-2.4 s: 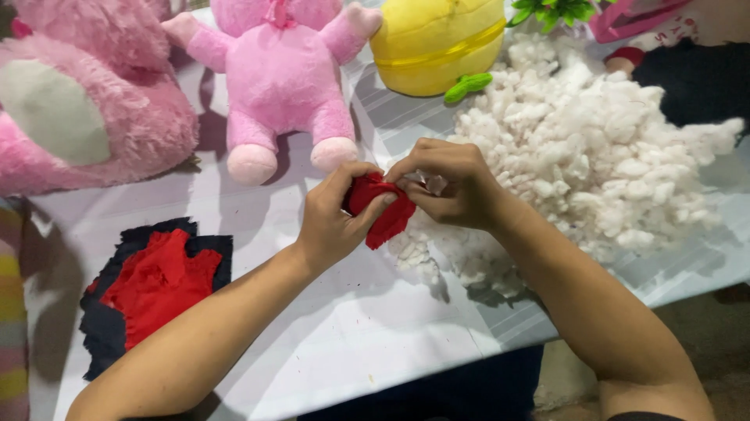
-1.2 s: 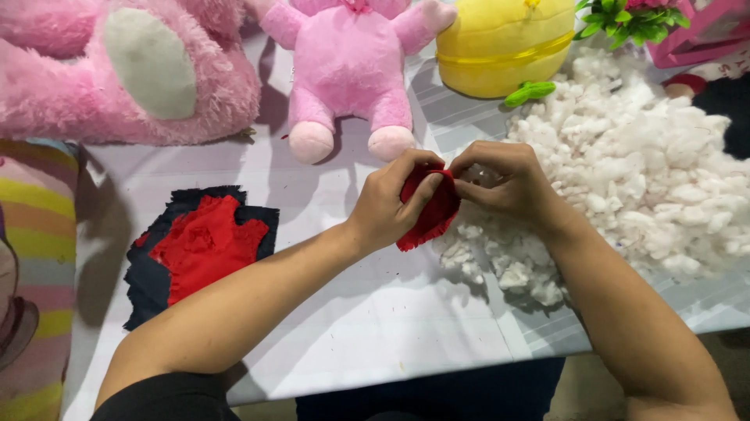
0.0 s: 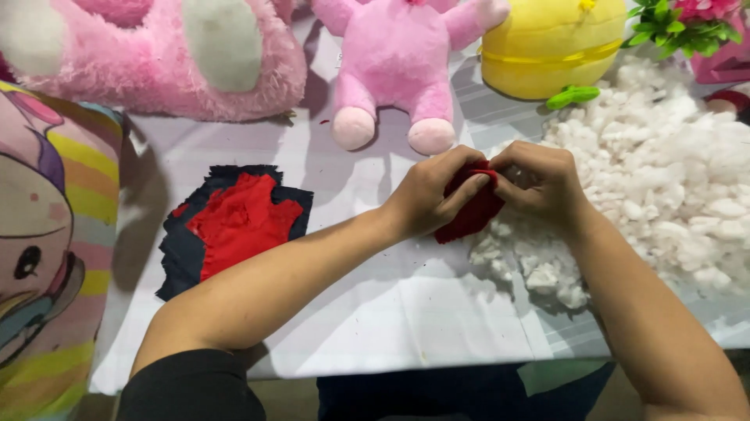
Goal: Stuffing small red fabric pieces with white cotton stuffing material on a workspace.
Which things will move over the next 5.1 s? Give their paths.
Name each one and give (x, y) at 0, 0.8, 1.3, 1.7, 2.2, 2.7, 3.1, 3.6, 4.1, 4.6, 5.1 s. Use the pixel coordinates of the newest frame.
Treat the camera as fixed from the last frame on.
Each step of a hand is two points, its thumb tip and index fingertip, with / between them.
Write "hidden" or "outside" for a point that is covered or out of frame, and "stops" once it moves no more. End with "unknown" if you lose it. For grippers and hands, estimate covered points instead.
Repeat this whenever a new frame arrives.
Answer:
small red fabric pouch: (471, 201) (473, 204) (477, 201) (485, 189) (484, 166) (481, 163) (480, 174) stops
left hand: (483, 175)/(484, 166) (484, 175)/(488, 166) (485, 174)/(486, 164) (486, 196)/(486, 143) (349, 375)/(350, 372) (227, 351)/(234, 327) (159, 374)/(153, 360) (311, 384)/(303, 375) outside/(681, 324) (685, 369)/(614, 273) (527, 391)/(556, 362)
right hand: (478, 172)/(485, 171) (481, 173)/(490, 174) (483, 166)/(489, 172) (492, 156)/(496, 163) (516, 142)/(515, 144) (521, 142)/(510, 132) (519, 171)/(502, 132) (640, 239)/(607, 200) (717, 128)/(744, 122) (563, 275)/(560, 246) (724, 346)/outside

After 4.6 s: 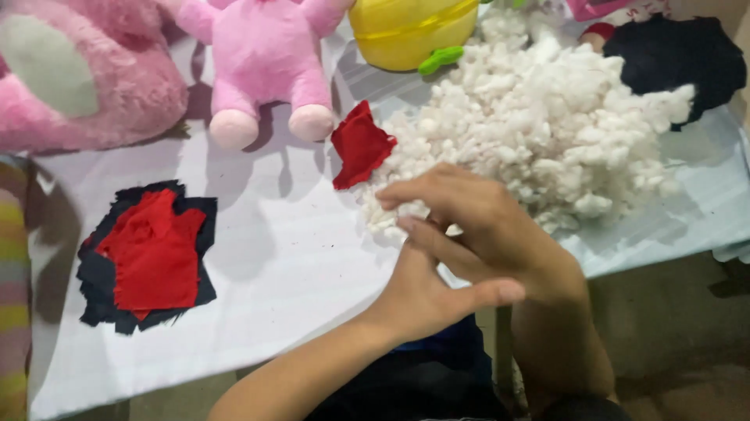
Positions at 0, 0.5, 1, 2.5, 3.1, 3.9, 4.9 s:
small red fabric pouch: (360, 145) (360, 145) (360, 145) (370, 127) (366, 132) (361, 143) (350, 151)
left hand: (516, 288)/(476, 216) (439, 343)/(461, 311) (443, 313)/(439, 293) (385, 164)/(374, 109) (348, 147)/(342, 137) (351, 158)/(346, 129) (350, 163)/(363, 138)
right hand: (401, 225)/(384, 198) (590, 263)/(630, 221) (671, 217)/(699, 193) (669, 209)/(669, 209) (376, 115)/(373, 110) (373, 136)/(366, 125) (370, 145)/(370, 139)

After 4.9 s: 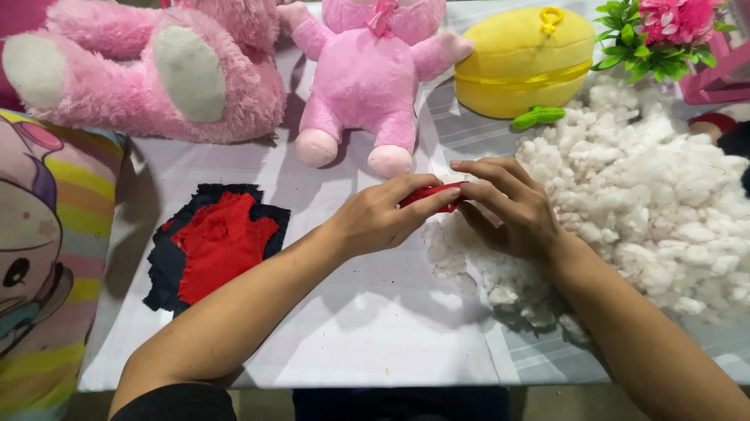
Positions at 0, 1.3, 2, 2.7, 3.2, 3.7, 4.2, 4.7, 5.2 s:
small red fabric pouch: (430, 196) (433, 209) (432, 215) (433, 216) (433, 219) (431, 221) (438, 205) (433, 197) (434, 199)
left hand: (430, 210)/(453, 191) (445, 235)/(447, 177) (426, 197)/(439, 193) (426, 200)/(437, 197) (427, 203)/(437, 199) (429, 206)/(440, 203) (447, 237)/(447, 204) (421, 190)/(433, 189) (419, 189)/(432, 188)
right hand: (455, 198)/(457, 192) (456, 214)/(448, 210) (451, 216)/(448, 220) (456, 219)/(439, 207) (455, 216)/(454, 220) (444, 226)/(450, 219) (450, 220)/(457, 211) (468, 205)/(450, 194) (461, 202)/(457, 192)

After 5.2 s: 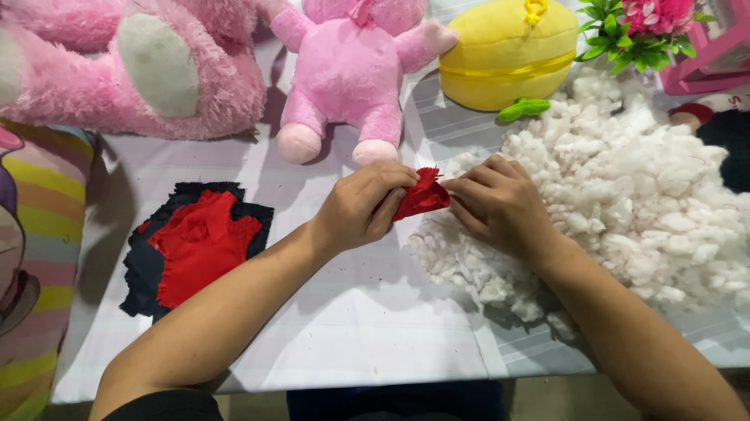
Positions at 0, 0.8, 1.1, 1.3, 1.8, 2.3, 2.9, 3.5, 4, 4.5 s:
small red fabric pouch: (422, 194) (424, 199) (421, 202) (421, 203) (422, 205) (423, 211) (422, 215) (421, 210) (422, 210) (425, 214)
small white cotton tuft: hidden (465, 188) (442, 195) (441, 203) hidden hidden hidden hidden hidden hidden
left hand: (406, 184)/(419, 183) (409, 189)/(421, 188) (411, 190)/(421, 188) (410, 190)/(421, 188) (412, 193)/(421, 191) (418, 202)/(426, 199) (421, 205)/(431, 202) (426, 218)/(435, 188) (426, 219)/(436, 192) (423, 212)/(436, 195)
right hand: (449, 197)/(445, 186) (467, 181)/(458, 182) (452, 196)/(441, 194) (448, 204)/(439, 205) (448, 207)/(433, 214) (447, 207)/(433, 216) (436, 210)/(439, 199) (437, 205)/(437, 204) (439, 211)/(437, 212) (438, 217)/(435, 223)

